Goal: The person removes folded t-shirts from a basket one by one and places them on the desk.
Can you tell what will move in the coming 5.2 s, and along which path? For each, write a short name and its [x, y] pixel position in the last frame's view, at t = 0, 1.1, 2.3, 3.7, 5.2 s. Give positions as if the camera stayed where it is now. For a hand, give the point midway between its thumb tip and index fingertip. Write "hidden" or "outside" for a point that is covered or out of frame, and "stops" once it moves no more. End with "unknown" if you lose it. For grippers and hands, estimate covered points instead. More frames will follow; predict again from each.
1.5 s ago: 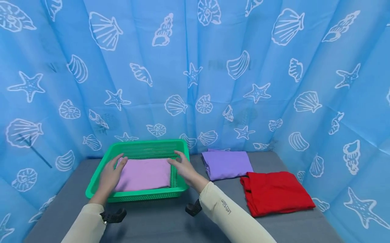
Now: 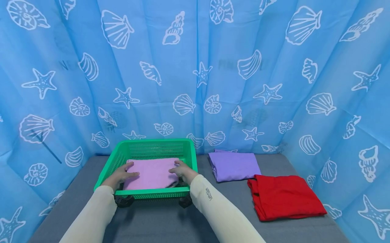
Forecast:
folded pink t-shirt: [151, 173] [152, 173] [152, 173] [149, 165] [177, 172]
left hand: [139, 168] [143, 168] [146, 170] [137, 160] [162, 165]
right hand: [175, 166] [174, 168] [174, 168] [175, 159] [205, 166]

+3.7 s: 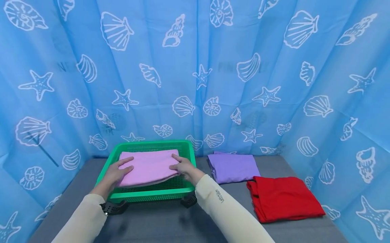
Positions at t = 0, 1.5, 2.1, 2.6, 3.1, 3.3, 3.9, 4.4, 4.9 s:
folded pink t-shirt: [149, 167] [177, 174] [187, 178] [197, 181] [208, 182] [211, 183] [223, 186] [233, 190] [235, 194]
left hand: [136, 162] [161, 167] [170, 170] [180, 174] [192, 174] [195, 175] [205, 179] [216, 183] [220, 188]
right hand: [174, 161] [205, 168] [215, 172] [225, 175] [236, 177] [239, 178] [251, 182] [260, 186] [263, 189]

